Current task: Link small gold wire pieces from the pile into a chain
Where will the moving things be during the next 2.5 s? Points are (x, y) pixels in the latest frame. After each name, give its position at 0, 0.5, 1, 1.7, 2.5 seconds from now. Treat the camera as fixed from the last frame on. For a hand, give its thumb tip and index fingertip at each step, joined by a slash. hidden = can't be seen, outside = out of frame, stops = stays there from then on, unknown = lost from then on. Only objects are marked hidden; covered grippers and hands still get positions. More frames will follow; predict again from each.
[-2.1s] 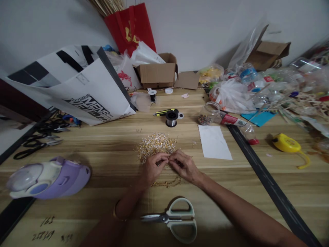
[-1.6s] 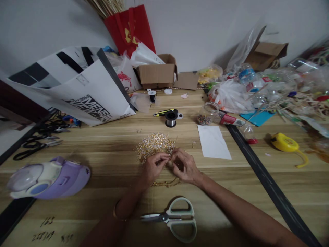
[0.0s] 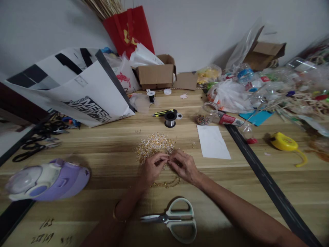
left hand: (167, 160)/(169, 157) (166, 160)/(169, 157) (166, 160)/(169, 157) (163, 155)/(168, 151) (164, 155)/(169, 149)

